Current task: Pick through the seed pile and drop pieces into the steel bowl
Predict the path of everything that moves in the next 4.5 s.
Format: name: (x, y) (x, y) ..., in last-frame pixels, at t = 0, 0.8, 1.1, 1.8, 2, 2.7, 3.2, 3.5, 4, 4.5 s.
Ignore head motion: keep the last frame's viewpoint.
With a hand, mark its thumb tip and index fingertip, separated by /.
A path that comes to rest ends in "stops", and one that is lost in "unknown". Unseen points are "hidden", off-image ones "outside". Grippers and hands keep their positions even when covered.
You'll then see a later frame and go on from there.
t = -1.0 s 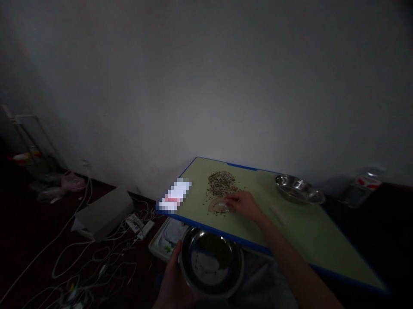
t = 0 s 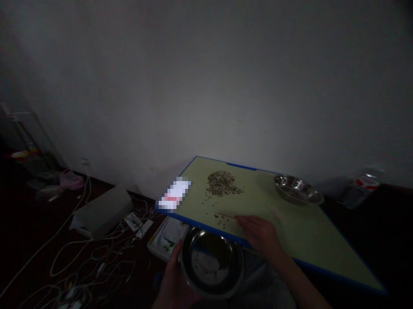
round steel bowl: (212, 261) (213, 260) (208, 259) (207, 256) (205, 254) stops
small clear plastic scoop: (226, 215) (225, 226) (223, 216) (220, 220) (218, 213) (219, 213) (217, 211) (223, 210) (226, 204) (222, 206)
left hand: (185, 240)/(209, 241) (184, 238)/(209, 242) (183, 238)/(205, 239) (179, 237)/(200, 238) (178, 237)/(202, 238) (182, 240)/(200, 236) (183, 242)/(199, 239) stops
right hand: (244, 224)/(234, 220) (243, 233)/(232, 228) (237, 222)/(229, 218) (236, 228)/(227, 222) (232, 220)/(226, 216) (234, 224)/(226, 217) (231, 229)/(221, 219) (237, 225)/(228, 216) (237, 212)/(231, 207) (233, 211)/(228, 208)

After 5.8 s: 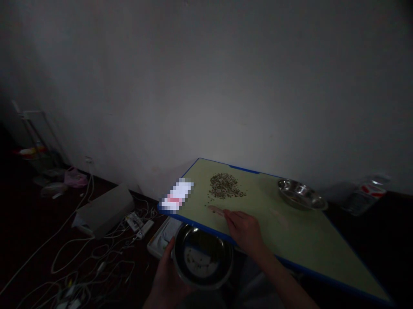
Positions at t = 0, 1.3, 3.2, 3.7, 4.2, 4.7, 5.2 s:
small clear plastic scoop: (217, 210) (211, 206) (253, 200) (241, 202) (233, 202) (226, 199) (225, 198)
left hand: (183, 242)/(199, 240) (175, 238)/(192, 236) (177, 242)/(190, 238) stops
right hand: (229, 216)/(223, 214) (221, 214)/(216, 209) (265, 207)/(262, 205) (250, 207)/(246, 205) (241, 204)/(237, 204) (234, 200)/(229, 198) (234, 198)/(229, 196)

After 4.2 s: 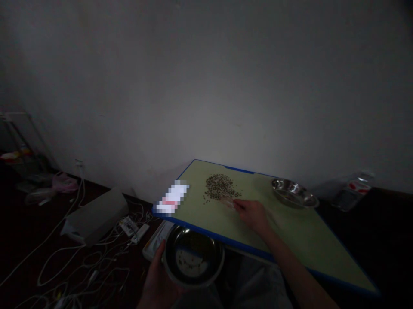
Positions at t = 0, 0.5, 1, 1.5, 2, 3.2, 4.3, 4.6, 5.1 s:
small clear plastic scoop: (228, 203) (221, 200) (221, 199) (222, 202) (219, 202) (216, 208) (220, 210) (241, 208) (261, 210)
right hand: (236, 204)/(233, 204) (229, 201)/(225, 199) (229, 199)/(225, 197) (230, 202)/(225, 200) (229, 203)/(224, 201) (227, 207)/(221, 206) (216, 228)/(215, 229) (241, 221)/(238, 223) (265, 222)/(260, 213)

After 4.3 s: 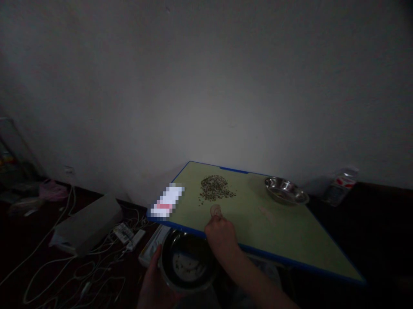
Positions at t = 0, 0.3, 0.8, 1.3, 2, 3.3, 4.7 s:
small clear plastic scoop: (216, 211) (235, 208) (255, 209) (263, 208) (265, 212) (210, 194) (232, 183)
right hand: (212, 229)/(210, 230) (235, 221)/(234, 223) (259, 220)/(254, 211) (272, 215)/(269, 212) (272, 216)/(271, 215) (216, 195)/(213, 194) (236, 184)/(235, 183)

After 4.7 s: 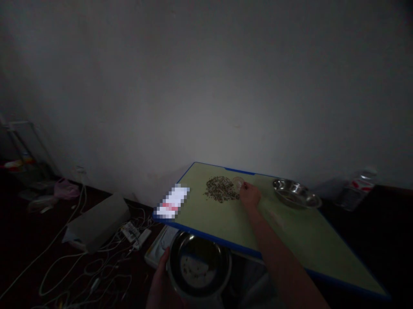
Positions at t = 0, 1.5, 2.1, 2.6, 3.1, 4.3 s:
small clear plastic scoop: (238, 185) (231, 187) (228, 187) (224, 191) (224, 193) (220, 197)
right hand: (243, 186)/(242, 185) (235, 186)/(234, 184) (235, 188)/(232, 185) (231, 190)/(228, 186) (229, 191)/(227, 188) (226, 196)/(222, 195)

